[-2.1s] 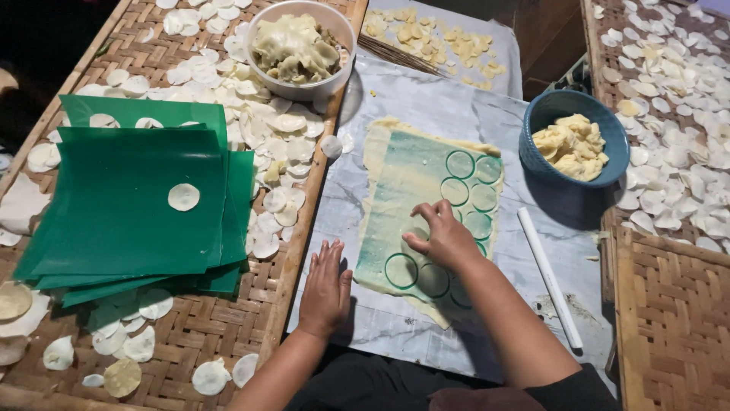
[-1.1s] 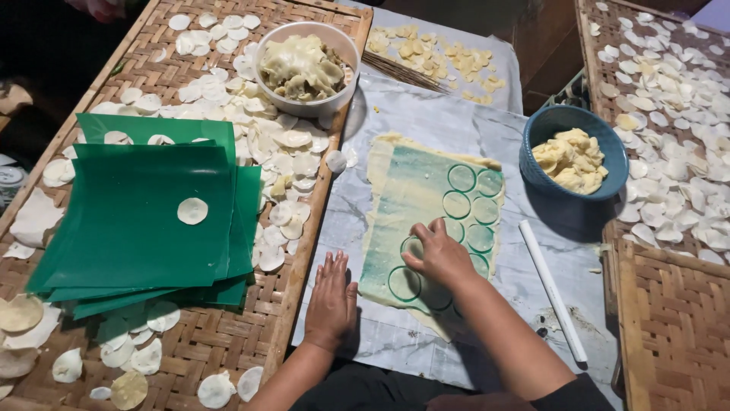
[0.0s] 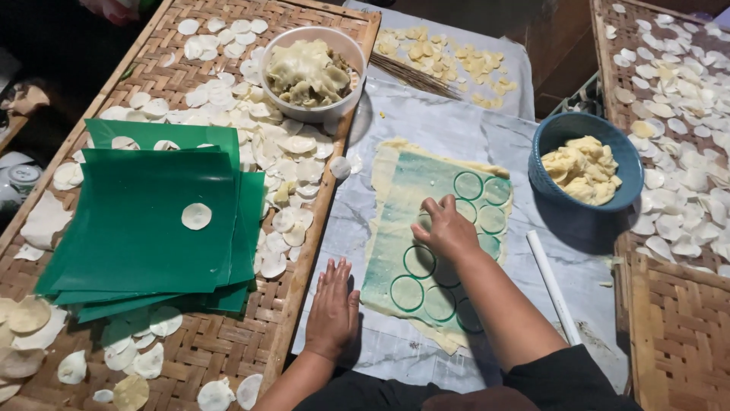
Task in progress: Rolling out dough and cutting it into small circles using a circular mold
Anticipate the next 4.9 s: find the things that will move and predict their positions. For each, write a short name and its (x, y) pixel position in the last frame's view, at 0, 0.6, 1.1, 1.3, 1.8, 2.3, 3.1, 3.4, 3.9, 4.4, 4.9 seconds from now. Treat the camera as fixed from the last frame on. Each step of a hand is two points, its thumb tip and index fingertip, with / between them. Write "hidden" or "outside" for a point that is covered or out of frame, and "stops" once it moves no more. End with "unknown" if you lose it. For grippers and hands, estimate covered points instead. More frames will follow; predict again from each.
clear plastic circular mold: (425, 223) (441, 189) (435, 196) (434, 196) (445, 165) (441, 164) (408, 162) (408, 164) (407, 185) (403, 189) (403, 197)
right hand: (414, 229)/(426, 211) (429, 201)/(439, 181) (423, 201)/(434, 185) (425, 202)/(435, 186) (436, 171)/(445, 152) (431, 171)/(441, 155) (399, 173)/(404, 153) (399, 171)/(407, 154) (399, 196)/(405, 172) (394, 201)/(400, 179) (395, 210)/(399, 187)

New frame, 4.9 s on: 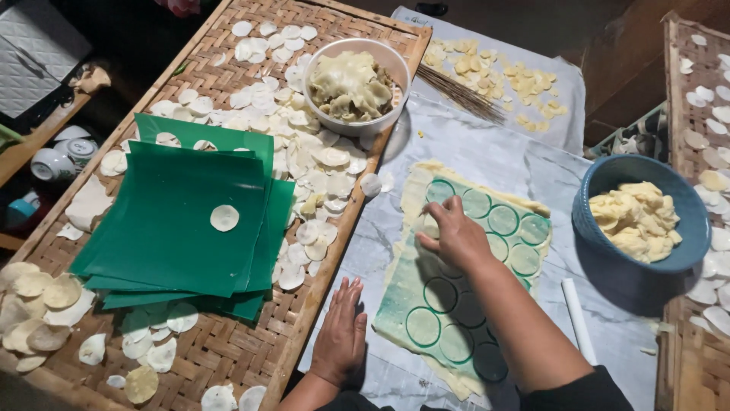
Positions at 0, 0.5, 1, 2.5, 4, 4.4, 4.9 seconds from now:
clear plastic circular mold: (430, 225) (419, 244) (454, 227) (400, 279) (643, 342) stops
lump of dough trimmings: hidden hidden hidden hidden (465, 384) (504, 393) (526, 385)
left hand: (363, 315)/(360, 285) (363, 314)/(359, 284) (363, 315)/(359, 284) (359, 314)/(356, 284) (450, 375)/(454, 363) (440, 379)/(441, 368) (452, 385)/(459, 376)
right hand: (420, 237)/(428, 213) (408, 258)/(415, 233) (440, 242)/(448, 208) (393, 290)/(405, 261) (473, 389)/(476, 389) (505, 403)/(519, 399) (523, 392)/(532, 383)

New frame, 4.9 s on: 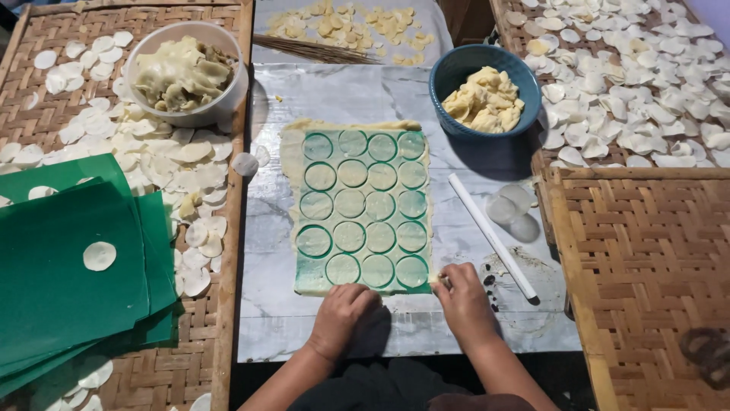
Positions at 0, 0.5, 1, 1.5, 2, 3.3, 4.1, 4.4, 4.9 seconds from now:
lump of dough trimmings: (437, 281) (431, 255) (432, 238) (437, 212) (432, 197) (406, 130) (338, 121) (327, 133) (296, 121)
left hand: (373, 307)/(375, 296) (367, 308)/(372, 292) (347, 302)/(345, 284) (335, 296)/(330, 283) (337, 294)/(332, 286) (338, 295)/(332, 286) (325, 293)/(317, 285) (327, 290)/(320, 285) (294, 184)/(278, 164)
right hand: (436, 288)/(440, 277) (435, 272)/(428, 249) (447, 238)/(441, 225) (442, 219)/(446, 207) (435, 198)/(436, 194) (409, 121)/(410, 120) (344, 123)/(341, 110) (334, 139)/(335, 123) (302, 126)/(298, 102)

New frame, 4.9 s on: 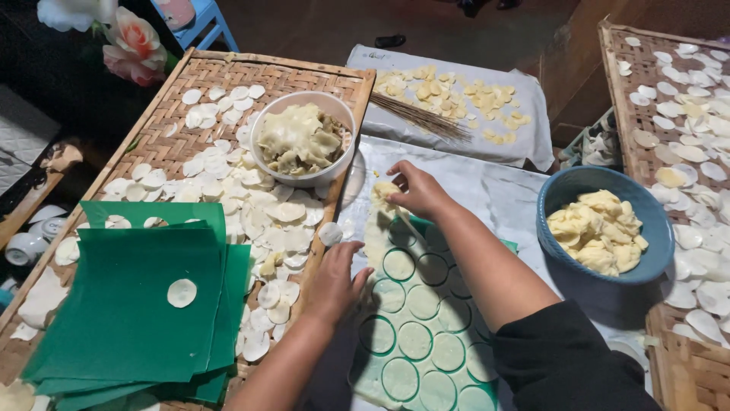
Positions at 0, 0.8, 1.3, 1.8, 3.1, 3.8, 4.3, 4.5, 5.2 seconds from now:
lump of dough trimmings: (386, 194) (369, 212) (347, 251) (314, 315) (328, 377) (429, 397) (526, 385) (515, 377) (535, 391)
left hand: (371, 268)/(361, 244) (368, 224)/(365, 201) (354, 262)/(340, 238) (311, 338)/(309, 302) (301, 397)/(297, 359) outside/(327, 395) (361, 392)/(360, 367) stops
right hand: (391, 201)/(392, 175) (381, 216)/(385, 211) (390, 252)/(382, 233) (344, 350)/(333, 324) outside/(322, 397) outside/(445, 394) outside/(577, 383) (511, 399)/(505, 380) outside/(577, 410)

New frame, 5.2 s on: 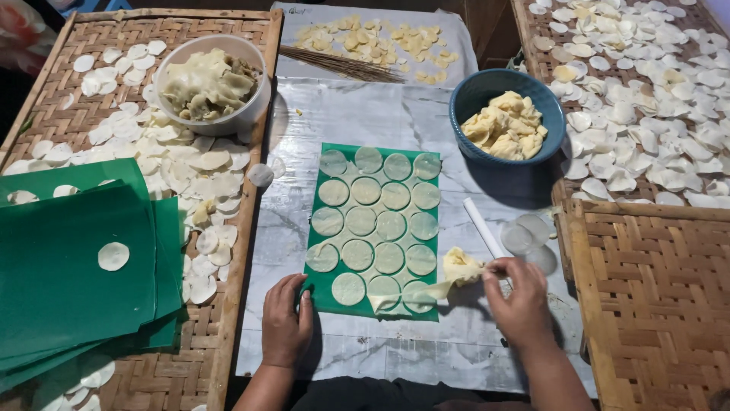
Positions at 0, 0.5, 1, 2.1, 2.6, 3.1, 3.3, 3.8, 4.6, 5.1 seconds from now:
right hand: (490, 276)/(492, 271) (468, 289)/(460, 266) (485, 283)/(475, 259) (423, 311)/(419, 308) (403, 281)/(404, 273) (483, 281)/(473, 256) (479, 281)/(474, 263) (488, 265)/(493, 253) (429, 205)/(422, 208) (423, 195)/(422, 199)

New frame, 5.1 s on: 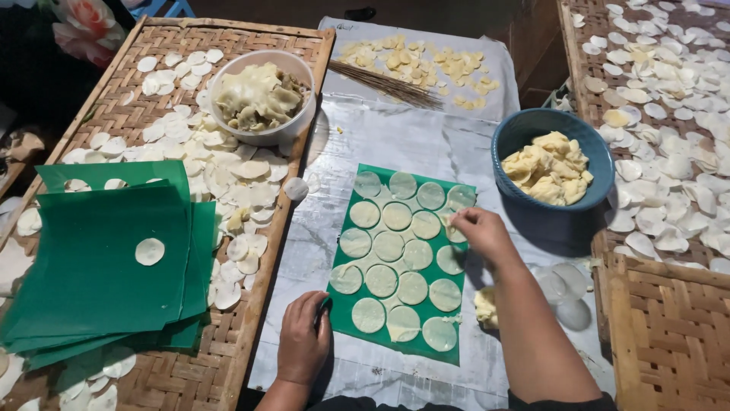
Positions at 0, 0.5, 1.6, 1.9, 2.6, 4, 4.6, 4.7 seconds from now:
lump of dough trimmings: (487, 307) (487, 307) (504, 303) (506, 308) (504, 316) stops
right hand: (455, 222)/(454, 226) (454, 206)/(457, 206) (528, 323)/(528, 312) (519, 334)/(532, 343) (426, 288)/(426, 285) (378, 254)/(382, 246) (390, 300)/(396, 293) (402, 296)/(411, 290)

